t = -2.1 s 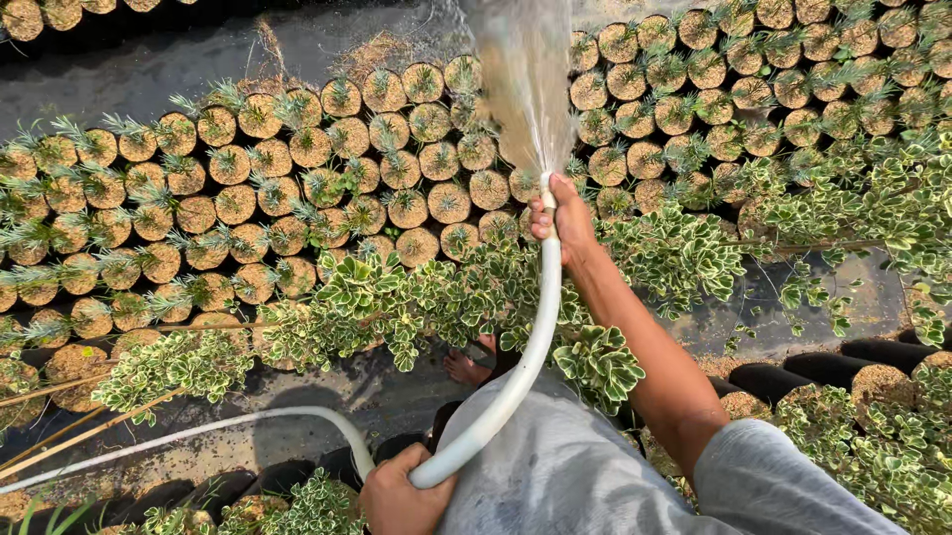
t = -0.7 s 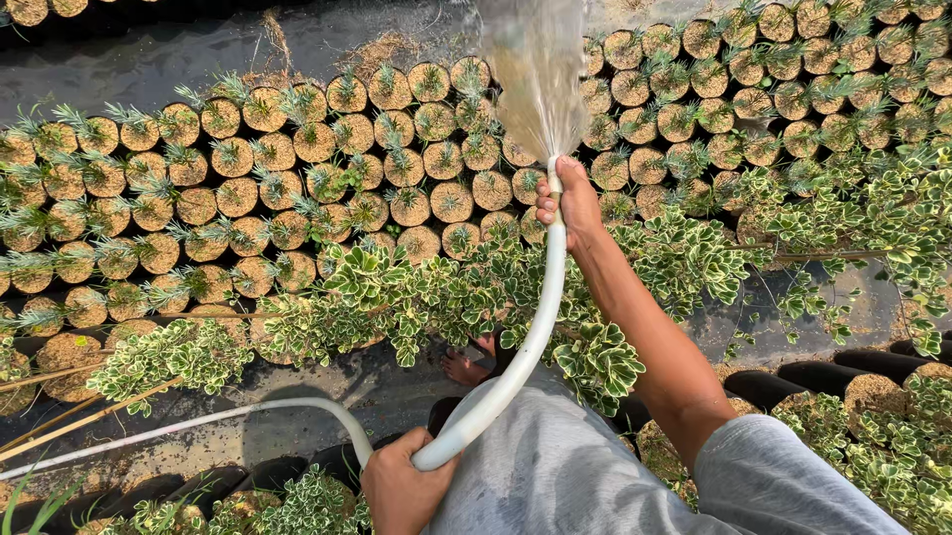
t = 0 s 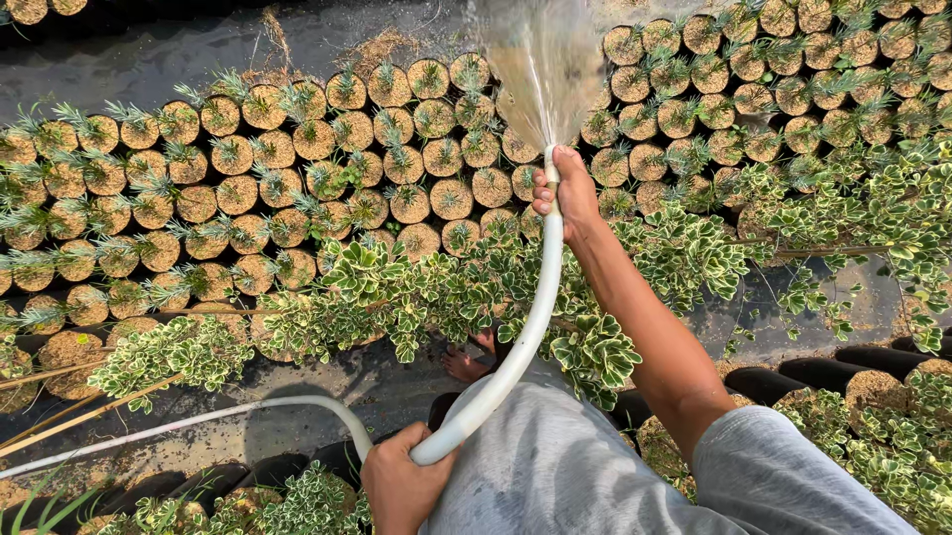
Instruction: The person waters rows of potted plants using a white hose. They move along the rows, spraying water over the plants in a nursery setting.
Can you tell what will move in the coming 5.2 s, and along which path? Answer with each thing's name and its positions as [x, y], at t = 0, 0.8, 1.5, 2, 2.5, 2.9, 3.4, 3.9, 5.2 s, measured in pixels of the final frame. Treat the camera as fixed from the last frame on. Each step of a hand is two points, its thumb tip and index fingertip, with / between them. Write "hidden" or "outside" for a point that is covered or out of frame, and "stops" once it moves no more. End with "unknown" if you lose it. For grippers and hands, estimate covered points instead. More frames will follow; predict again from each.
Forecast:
white garden hose: [525, 351] [531, 357] [523, 378] [526, 375] [511, 371] [511, 385] [506, 394] [514, 397] [516, 374]
left hand: [455, 444]/[435, 446] [454, 450]/[432, 452] [440, 461]/[416, 460] [440, 464]/[415, 463] [442, 467]/[419, 475] [433, 481]/[411, 487] [426, 496]/[404, 499] [428, 500]/[406, 502] [438, 478]/[420, 485]
right hand: [558, 145]/[553, 149] [573, 159]/[567, 160] [561, 191]/[557, 190] [568, 181]/[563, 184] [508, 169]/[507, 173] [492, 196]/[489, 199] [472, 213]/[471, 215] [490, 222]/[488, 225] [519, 188]/[516, 189]

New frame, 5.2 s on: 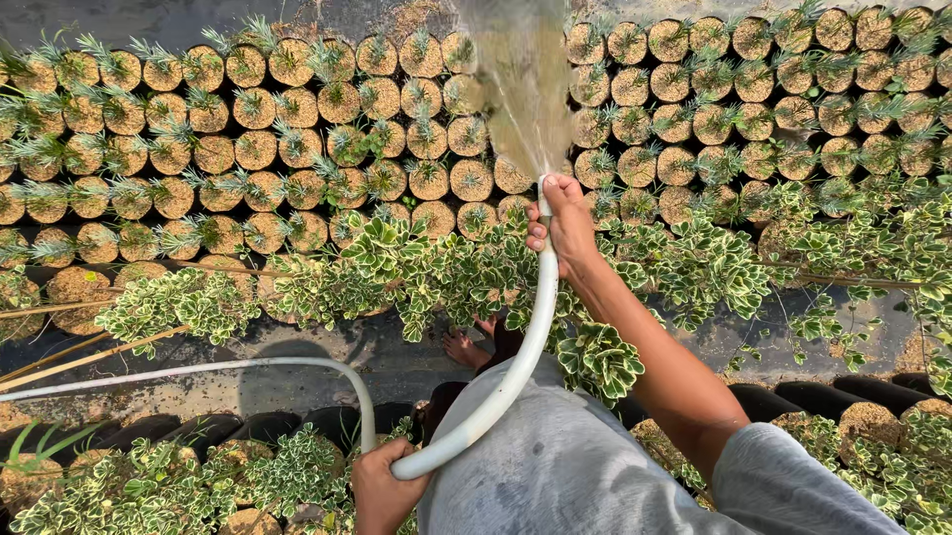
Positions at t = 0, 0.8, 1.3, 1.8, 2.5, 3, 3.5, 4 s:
white garden hose: [522, 369] [533, 373] [540, 375] [545, 376] [553, 379] [564, 385] [574, 368] [585, 357]
left hand: [432, 460]/[414, 463] [433, 453]/[414, 458] [434, 445]/[414, 446] [436, 439]/[415, 441] [441, 433]/[422, 434] [448, 429]/[433, 419] [466, 417]/[450, 400] [478, 413]/[462, 401]
right hand: [548, 181]/[545, 182] [583, 193]/[581, 193] [607, 199]/[606, 201] [622, 206]/[619, 206] [646, 217]/[645, 217] [677, 232]/[666, 233] [696, 204]/[687, 203] [697, 176]/[689, 170]

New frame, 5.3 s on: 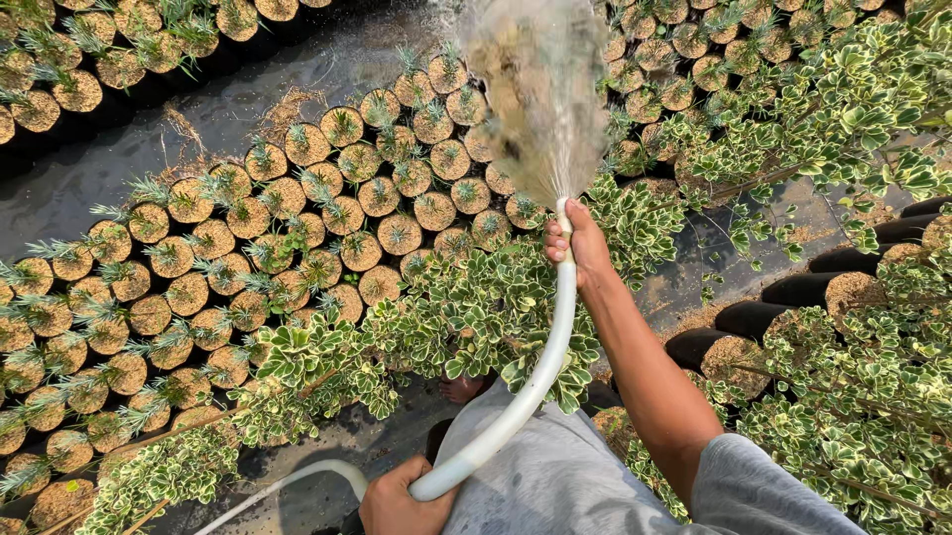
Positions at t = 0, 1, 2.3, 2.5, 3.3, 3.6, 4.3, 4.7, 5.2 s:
white garden hose: [540, 383] [535, 408] [534, 432] [551, 414] [546, 336] [541, 337] [489, 328] [368, 321] [304, 319]
left hand: [460, 475]/[435, 476] [434, 506]/[416, 505] [427, 526]/outside [446, 511]/[420, 510] [516, 477]/[501, 478] [554, 453]/[547, 461] [524, 413]/[524, 432] [432, 394]/[430, 408] [385, 389]/[387, 403]
right hand: [569, 200]/[567, 204] [554, 228]/[552, 232] [558, 253]/[555, 260] [582, 242]/[575, 249] [462, 171]/[461, 175] [375, 212]/[375, 216] [289, 253]/[297, 252] [153, 276]/[159, 276] [68, 284]/[72, 280]

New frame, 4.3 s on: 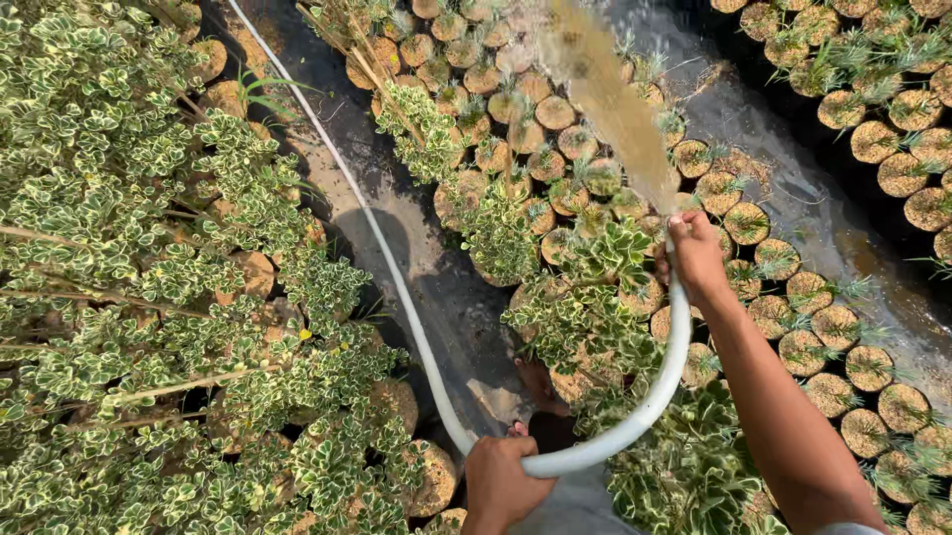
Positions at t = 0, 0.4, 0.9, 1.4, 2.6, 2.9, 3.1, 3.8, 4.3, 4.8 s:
white garden hose: [635, 425] [628, 302] [627, 244] [675, 291] outside outside outside outside outside outside
left hand: [554, 469]/[535, 470] [564, 370]/[544, 367] [566, 326]/[547, 327] [582, 367]/[567, 363] outside outside outside outside outside outside
right hand: [671, 216]/[671, 221] [637, 108]/[635, 112] [628, 49]/[630, 51] [682, 113]/[683, 118] [779, 362]/[780, 364] [846, 461]/[845, 458] [908, 510]/[905, 505] outside outside outside

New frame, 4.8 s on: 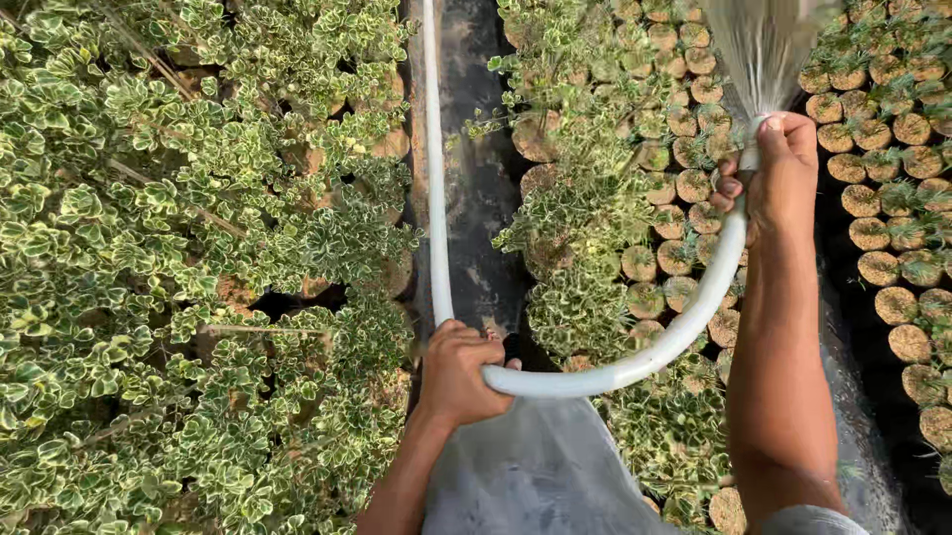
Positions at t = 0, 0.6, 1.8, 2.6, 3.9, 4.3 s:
white garden hose: [672, 343] outside outside outside [585, 164] [559, 3]
left hand: [518, 364]/[489, 377] outside outside outside [523, 250]/[494, 261] [514, 75]/[494, 103]
right hand: [774, 119]/[771, 122] outside outside outside outside outside

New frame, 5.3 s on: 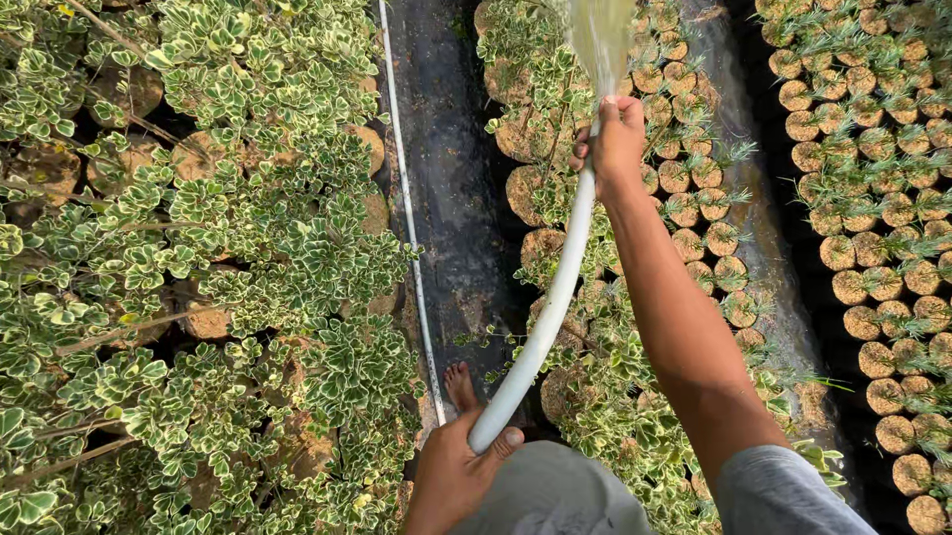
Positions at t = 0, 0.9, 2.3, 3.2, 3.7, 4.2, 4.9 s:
white garden hose: [555, 309] [750, 364] [755, 421] outside outside outside outside
left hand: [524, 432]/[503, 426] [708, 480]/[654, 456] outside outside outside outside outside
right hand: [608, 83]/[607, 89] [796, 131]/[795, 135] [720, 259]/[720, 263] [762, 452]/[761, 454] [661, 487]/[662, 486] [599, 389]/[595, 394] [565, 443]/[567, 444]

